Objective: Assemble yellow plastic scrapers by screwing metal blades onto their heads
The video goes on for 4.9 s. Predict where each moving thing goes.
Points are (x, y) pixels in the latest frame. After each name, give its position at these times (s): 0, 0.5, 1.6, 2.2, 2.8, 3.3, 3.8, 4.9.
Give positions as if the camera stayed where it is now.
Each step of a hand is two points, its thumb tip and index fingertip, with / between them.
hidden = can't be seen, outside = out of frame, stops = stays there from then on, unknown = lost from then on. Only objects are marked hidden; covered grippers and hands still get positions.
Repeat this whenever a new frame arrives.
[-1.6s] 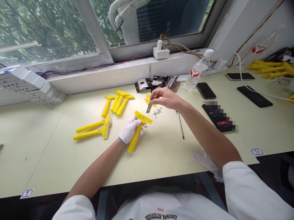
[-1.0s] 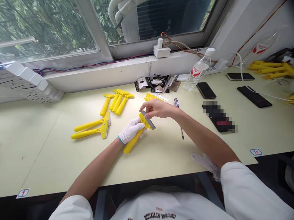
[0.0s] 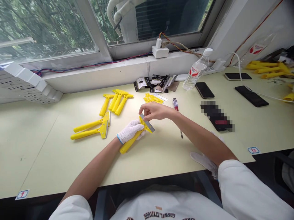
yellow plastic clamp plate: hidden hidden (154, 100) (149, 107) (146, 121) (146, 123) (146, 122) (149, 129)
right hand: (145, 120)/(141, 116) (145, 118)/(143, 115) (159, 99)/(159, 101) (147, 105)/(148, 106) (147, 118)/(147, 120) (145, 121)/(147, 116) (157, 117)/(157, 115) (146, 122)/(146, 120)

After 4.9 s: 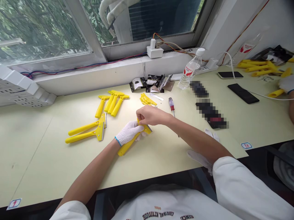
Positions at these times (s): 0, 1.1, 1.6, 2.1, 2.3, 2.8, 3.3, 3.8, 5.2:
yellow plastic scraper handle: (132, 139) (132, 141) (141, 126) (135, 130) (134, 129) (132, 130) stops
metal scraper blade: (149, 128) hidden (151, 122) (140, 112) (138, 111) (133, 110) (131, 111) stops
yellow plastic clamp plate: (146, 129) (146, 129) (148, 122) hidden hidden hidden hidden hidden hidden
left hand: (145, 127)/(146, 132) (145, 131)/(146, 135) (140, 130)/(142, 116) (140, 127)/(141, 117) (139, 125)/(141, 121) (136, 124)/(136, 122) (137, 124)/(136, 121) stops
right hand: (142, 123)/(142, 121) (143, 126)/(140, 123) (143, 118)/(142, 115) (159, 110)/(157, 108) (158, 112)/(156, 109) (158, 113)/(155, 111) (137, 110)/(141, 111) (139, 116)/(141, 116) (137, 115)/(141, 116)

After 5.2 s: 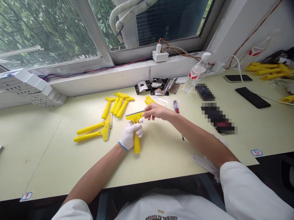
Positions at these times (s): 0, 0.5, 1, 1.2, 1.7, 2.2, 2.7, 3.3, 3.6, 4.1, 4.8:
yellow plastic scraper handle: (136, 132) (138, 132) (137, 132) (134, 128) (138, 129) (137, 129) (137, 132) (139, 131) (138, 132) (139, 136) (140, 137)
metal scraper blade: (135, 114) (138, 114) (136, 113) (132, 110) (133, 114) (132, 115) (133, 115) (136, 116) (136, 114) (139, 116) (142, 118)
red-handled screwdriver: (177, 110) (177, 110) (177, 110) (177, 110) (177, 110) (177, 110) (177, 110) (177, 110) (177, 110) (177, 111) (163, 96)
left hand: (142, 125)/(141, 121) (144, 126)/(143, 122) (143, 125)/(142, 122) (140, 124)/(140, 120) (143, 127)/(143, 124) (143, 127)/(143, 126) (139, 123)/(143, 125) (142, 124)/(144, 125) (142, 123)/(142, 122) (144, 124)/(145, 126) (146, 127)/(148, 130)
right hand: (142, 117)/(146, 118) (163, 114)/(161, 111) (163, 115)/(162, 114) (155, 112)/(155, 113) (145, 115)/(144, 119) (144, 116)/(143, 119) (144, 116)/(144, 119) (144, 118)/(144, 113) (142, 117)/(142, 112) (173, 110)/(178, 110) (161, 90)/(167, 84)

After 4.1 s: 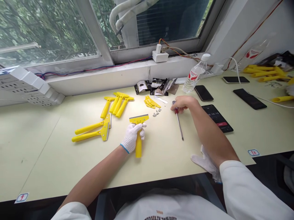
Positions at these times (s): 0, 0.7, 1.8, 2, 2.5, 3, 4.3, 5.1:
red-handled screwdriver: (176, 111) (163, 96) (161, 101) (159, 104) (159, 112) stops
right hand: (172, 110)/(177, 110) (162, 90)/(168, 85) (159, 99)/(161, 91) (157, 107)/(159, 93) (165, 107)/(161, 109) (166, 110)/(164, 113) (164, 109)/(162, 110) (163, 110)/(162, 109)

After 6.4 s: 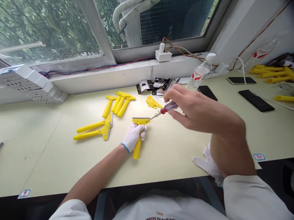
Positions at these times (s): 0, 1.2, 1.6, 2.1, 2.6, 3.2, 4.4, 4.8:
metal scraper blade: (141, 118) (144, 115) (142, 115) (143, 117) (139, 117) (144, 120) (146, 114) (149, 115)
yellow plastic clamp plate: hidden hidden (141, 119) (143, 120) (140, 121) (146, 124) hidden hidden
red-handled screwdriver: (163, 111) (183, 109) (176, 110) stops
left hand: (146, 127)/(146, 130) (146, 124)/(143, 114) (146, 125)/(146, 122) (146, 127)/(147, 128) (145, 126)/(147, 129) (150, 130)/(149, 136) (143, 125)/(142, 116) (143, 126)/(144, 117)
right hand: (166, 110)/(164, 108) (175, 106)/(179, 105) (168, 107)/(168, 106) (155, 112)/(158, 115) (148, 122)/(150, 123) (152, 129)/(150, 126) (156, 115)/(156, 115) unknown

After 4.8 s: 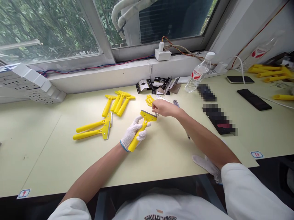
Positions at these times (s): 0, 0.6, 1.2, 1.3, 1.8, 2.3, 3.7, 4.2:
metal scraper blade: (149, 114) (141, 110) (141, 111) (141, 110) hidden hidden (150, 115) (150, 116)
red-handled screwdriver: (177, 105) (177, 105) (177, 105) (177, 105) (177, 105) (177, 105) (166, 92) (167, 92)

